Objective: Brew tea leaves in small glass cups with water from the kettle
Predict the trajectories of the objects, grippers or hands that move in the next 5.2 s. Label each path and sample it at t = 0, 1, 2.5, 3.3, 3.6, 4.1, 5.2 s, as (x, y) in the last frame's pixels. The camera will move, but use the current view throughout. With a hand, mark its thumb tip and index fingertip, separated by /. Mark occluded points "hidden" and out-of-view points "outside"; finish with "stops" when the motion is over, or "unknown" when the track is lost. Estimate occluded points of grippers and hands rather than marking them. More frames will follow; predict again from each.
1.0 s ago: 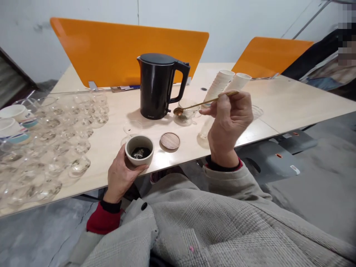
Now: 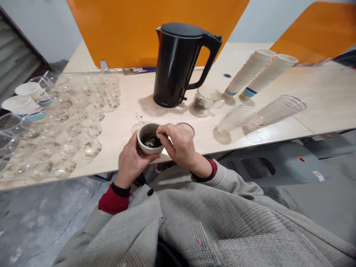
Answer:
round wooden lid: (186, 129) (186, 129) (186, 129) (186, 129) (186, 129) (181, 132) (146, 139)
long gold spoon: (159, 135) (161, 132) (159, 107) (200, 98) (211, 96) (211, 100) (211, 100)
right hand: (159, 133)/(156, 136) (164, 126)/(164, 130) (169, 102)/(167, 106) unknown

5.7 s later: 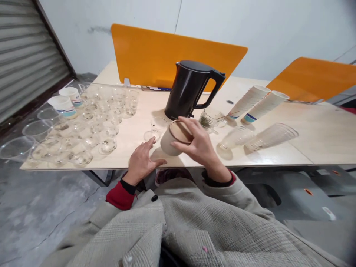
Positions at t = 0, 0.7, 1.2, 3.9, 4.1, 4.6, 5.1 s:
beige ceramic tea canister: (175, 140) (152, 109) stops
round wooden lid: (181, 131) (153, 100) stops
black electric kettle: (187, 90) (187, 90) (187, 90) (200, 110) (207, 119) (213, 126) (215, 129)
left hand: (166, 161)/(156, 137) (166, 162)/(158, 140) (165, 161)/(158, 140) (155, 146)/(151, 137) (182, 148)/(172, 128) (208, 151)/(184, 121) (221, 156)/(188, 131)
right hand: (168, 142)/(174, 118) (148, 107)/(152, 95) (150, 105)/(155, 93) (237, 101)/(225, 110) (253, 113)/(247, 126) (266, 118)/(267, 134) (263, 111)/(274, 125)

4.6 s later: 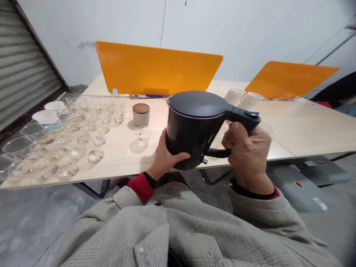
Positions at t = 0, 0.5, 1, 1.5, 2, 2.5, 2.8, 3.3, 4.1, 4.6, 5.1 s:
black electric kettle: (193, 130) (192, 132) (184, 131) (179, 130) (177, 130) (176, 129) (175, 129) (175, 129) (175, 129) (179, 129) (183, 118)
left hand: (190, 155)/(168, 127) (199, 159)/(171, 136) (195, 155)/(172, 137) (191, 152)/(172, 138) (188, 151)/(171, 136) (186, 149)/(171, 137) (186, 149)/(171, 137) (185, 149)/(171, 137) (183, 149)/(171, 138) (188, 151)/(172, 136) (187, 149)/(160, 126)
right hand: (229, 121)/(234, 135) (225, 115)/(236, 127) (210, 110)/(226, 121) (202, 105)/(216, 117) (198, 104)/(212, 116) (194, 103)/(207, 113) (193, 104)/(203, 114) (190, 102)/(203, 115) (193, 103)/(198, 113) (197, 104)/(212, 117) (210, 101)/(220, 115)

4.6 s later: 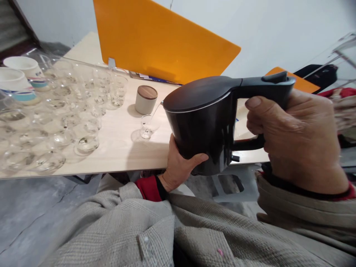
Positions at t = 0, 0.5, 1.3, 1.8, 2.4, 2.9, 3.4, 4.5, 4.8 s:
black electric kettle: (201, 125) (206, 113) (184, 88) stops
left hand: (210, 154)/(183, 130) (202, 149)/(174, 118) (179, 167)/(178, 142) (174, 164)/(179, 148) (143, 141)/(134, 124) (147, 140)/(133, 122) (142, 139)/(132, 123) (137, 134)/(132, 123) (137, 134)/(132, 124)
right hand: (244, 100)/(259, 121) (254, 99)/(254, 117) (222, 67)/(210, 81) unknown

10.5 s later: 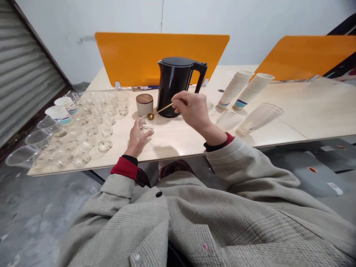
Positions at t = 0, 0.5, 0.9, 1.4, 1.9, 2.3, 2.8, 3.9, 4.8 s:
long gold spoon: (165, 108) (152, 117) (155, 117) (157, 114) (153, 121) (155, 121) (163, 114) (216, 91) (207, 107)
left hand: (153, 131)/(143, 116) (153, 132)/(146, 121) (154, 132)/(147, 122) (155, 132)/(146, 123) (155, 135)/(147, 123) (154, 135)/(146, 123) (154, 135)/(146, 123) (154, 134)/(145, 121) (154, 132)/(144, 118)
right hand: (176, 99)/(171, 103) (156, 112)/(153, 117) (157, 114)/(155, 118) (158, 110)/(154, 114) (158, 115)/(154, 120) (159, 117)/(155, 122) (170, 105)/(165, 111) (230, 87)/(223, 89) (211, 102)/(214, 97)

